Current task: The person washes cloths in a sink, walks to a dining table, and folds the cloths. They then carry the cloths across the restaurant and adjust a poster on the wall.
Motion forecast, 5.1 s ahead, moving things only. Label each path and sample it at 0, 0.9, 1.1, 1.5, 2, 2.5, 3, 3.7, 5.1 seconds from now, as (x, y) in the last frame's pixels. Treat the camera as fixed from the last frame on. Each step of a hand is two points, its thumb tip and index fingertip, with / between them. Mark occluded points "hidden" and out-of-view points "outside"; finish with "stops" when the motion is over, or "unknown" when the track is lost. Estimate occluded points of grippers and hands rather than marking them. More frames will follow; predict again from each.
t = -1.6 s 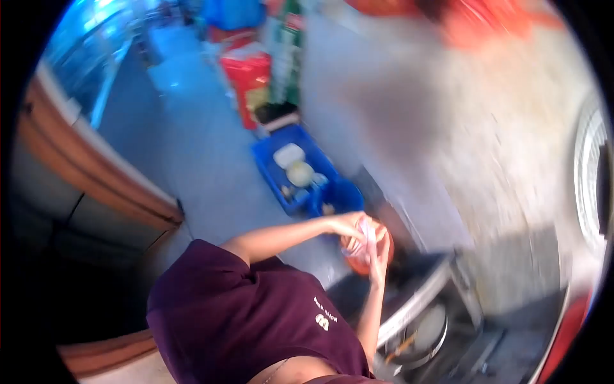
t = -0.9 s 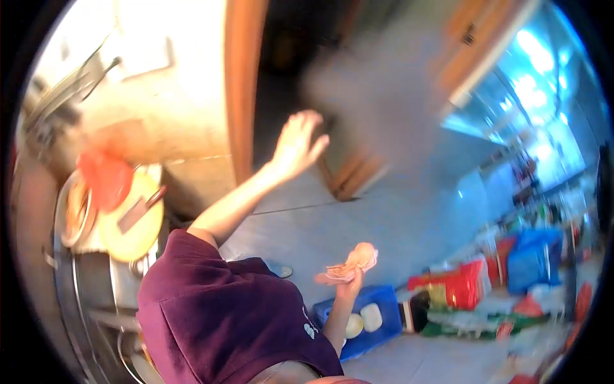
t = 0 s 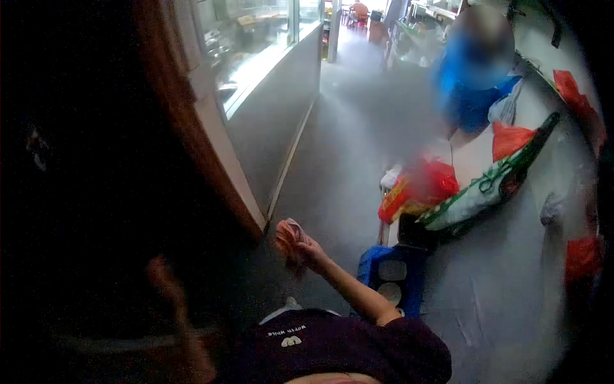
orange cloth: (287, 243) (342, 81) (354, 63) (347, 43) (360, 27) (342, 19) (349, 25) (369, 20) hidden
pale pink cloth: (298, 236) (346, 81) (358, 64) (354, 45) (364, 29) (346, 20) (351, 26) (368, 21) (365, 13)
left hand: (216, 262)/(216, 258) (341, 72)/(343, 77) (358, 53)/(357, 57) (386, 30)/(387, 30) (363, 32)/(363, 35) (355, 45)/(353, 47) (351, 33)/(352, 34) (369, 19)/(370, 21) (364, 12)/(366, 13)
right hand: (297, 236)/(288, 222) (343, 83)/(345, 79) (356, 61)/(354, 62) (354, 44)/(348, 42) (364, 28)/(361, 28) (346, 20)/(344, 20) (351, 27)/(351, 26) (372, 21)/(372, 22) (362, 11)/(362, 11)

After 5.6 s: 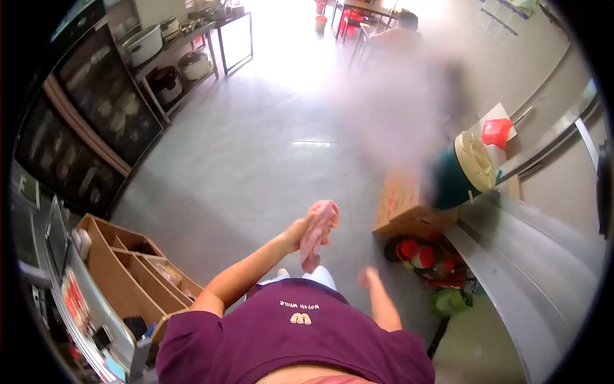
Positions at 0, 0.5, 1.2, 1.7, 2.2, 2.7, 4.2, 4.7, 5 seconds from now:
orange cloth: (324, 216) (344, 108) (321, 39) (341, 23) (333, 14) (348, 8) (375, 12) stops
pale pink cloth: (316, 234) (336, 112) (325, 43) (340, 27) (334, 17) (346, 10) hidden hidden hidden
left hand: (317, 213)/(330, 221) (334, 98)/(344, 107) (322, 36)/(325, 43) (340, 20)/(339, 23) (332, 13)/(332, 16) (347, 7)/(348, 10) (374, 10)/(378, 14) (376, 15)/(377, 19) (380, 15)/(379, 18)
right hand: (364, 266)/(358, 273) (375, 177)/(372, 181) (333, 40)/(329, 44) (341, 22)/(340, 24) (334, 12)/(333, 16) (348, 8)/(348, 10) (377, 13)/(377, 14) (377, 17)/(377, 19) (376, 16)/(376, 19)

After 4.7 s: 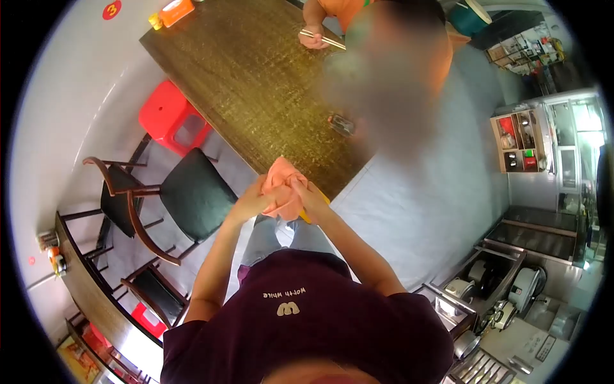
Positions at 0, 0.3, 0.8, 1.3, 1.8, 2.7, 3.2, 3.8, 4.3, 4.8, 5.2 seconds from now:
orange cloth: (283, 188) (265, 189) (273, 192) (288, 189) (267, 109) (256, 127) (213, 59) (210, 96) (232, 89) (231, 75) (180, 55)
pale pink cloth: hidden hidden hidden hidden hidden (265, 161) (237, 96) (221, 150) (251, 138) (258, 150) (258, 156)
left hand: (279, 190)/(278, 177) (251, 183)/(252, 183) (259, 189)/(251, 180) (269, 164)/(272, 160) (257, 123)/(268, 126) (236, 109)/(241, 103) (193, 30)/(198, 26) (183, 93)/(187, 94) (231, 83)/(238, 72) (237, 88)/(250, 75) (195, 56)/(197, 44)
right hand: (292, 179)/(282, 177) (284, 187)/(276, 186) (290, 200)/(288, 198) (312, 194)/(304, 194) (281, 144)/(298, 115) (279, 149)/(279, 145) (240, 79)/(245, 72) (220, 132)/(225, 129) (255, 115)/(258, 116) (271, 135)/(270, 131) (274, 144)/(273, 138)

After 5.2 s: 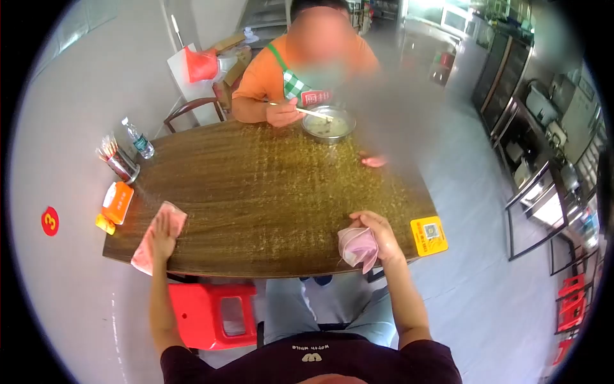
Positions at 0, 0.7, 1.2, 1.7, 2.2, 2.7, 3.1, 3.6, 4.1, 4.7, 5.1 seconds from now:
orange cloth: (159, 237) (354, 225) (331, 205) (174, 212) (190, 231) (224, 154) (193, 141) (149, 188) (133, 230) (253, 238) (323, 236)
pale pink cloth: (359, 247) (395, 268) (388, 263) (382, 257) (377, 257) (374, 258) (371, 253) (382, 258) (380, 259) (382, 260) (391, 286)
left hand: (176, 227)/(167, 214) (390, 243)/(393, 214) (363, 216)/(362, 191) (183, 206)/(182, 191) (200, 232)/(198, 223) (251, 144)/(249, 134) (210, 132)/(206, 126) (158, 173)/(152, 167) (142, 222)/(137, 211) (280, 243)/(278, 220) (352, 247)/(358, 224)
right hand: (363, 217)/(352, 217) (413, 237)/(398, 237) (405, 233)/(392, 231) (395, 228)/(383, 226) (387, 227)/(378, 227) (386, 227)/(379, 228) (379, 232)/(379, 225) (395, 230)/(388, 225) (389, 228)/(378, 223) (395, 231)/(382, 226) (408, 255)/(397, 251)

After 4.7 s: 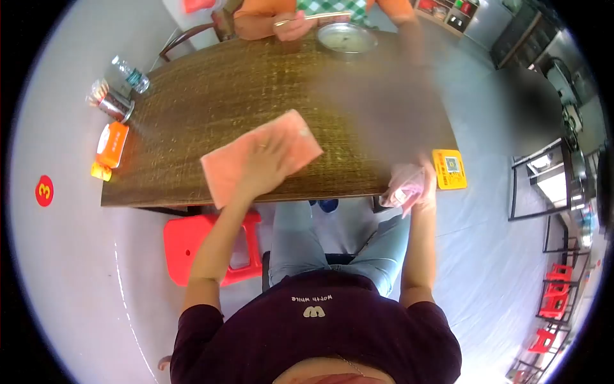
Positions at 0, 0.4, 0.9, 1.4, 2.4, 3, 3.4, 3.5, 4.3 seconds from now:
orange cloth: (261, 156) (342, 154) (340, 154) (338, 153) (324, 159) (328, 164) (324, 165) (327, 167) (297, 150)
pale pink cloth: (404, 186) (415, 217) (413, 216) (339, 207) (325, 211) (389, 176) (388, 169) (402, 174) hidden
left hand: (292, 161)/(290, 136) (373, 169)/(380, 143) (289, 143)/(287, 126) (284, 140)/(279, 135) (271, 149)/(265, 155) (287, 164)/(289, 158) (278, 189)/(280, 180) (270, 196)/(272, 186) (243, 97)/(239, 85)
right hand: (420, 156)/(406, 149) (434, 184)/(423, 177) (352, 198)/(360, 191) (294, 199)/(298, 188) (283, 212)/(282, 206) (383, 153)/(373, 130) (379, 140)/(374, 137) (390, 146)/(386, 143) (364, 104)/(369, 98)

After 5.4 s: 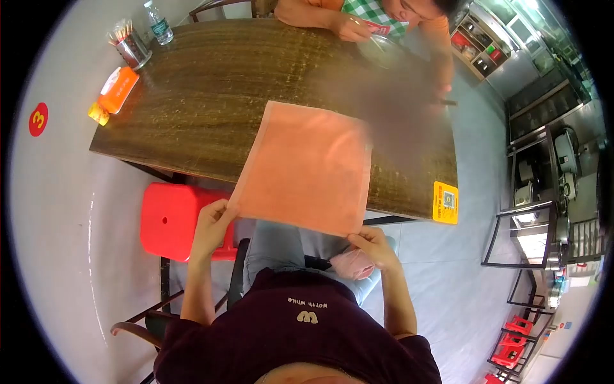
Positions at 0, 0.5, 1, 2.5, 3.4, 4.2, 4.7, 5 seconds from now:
orange cloth: (307, 167) (309, 153) (309, 143) (310, 142) (316, 138) (316, 137) (332, 139) (346, 141)
pale pink cloth: (352, 264) (372, 223) (394, 186) (387, 157) (413, 186) (413, 269) (398, 268) (397, 268)
left hand: (236, 205)/(239, 211) (243, 141)/(252, 151) (265, 113)/(259, 104) (267, 113)/(265, 110) (249, 168)/(252, 156) (264, 131)/(253, 129) (304, 112)/(296, 96) (367, 138)/(370, 117)
right hand: (350, 236)/(346, 237) (386, 175)/(377, 174) (376, 142)/(377, 150) (365, 134)/(367, 128) (378, 185)/(378, 184) (423, 246)/(426, 239) (404, 245)/(405, 239) (402, 247)/(404, 241)

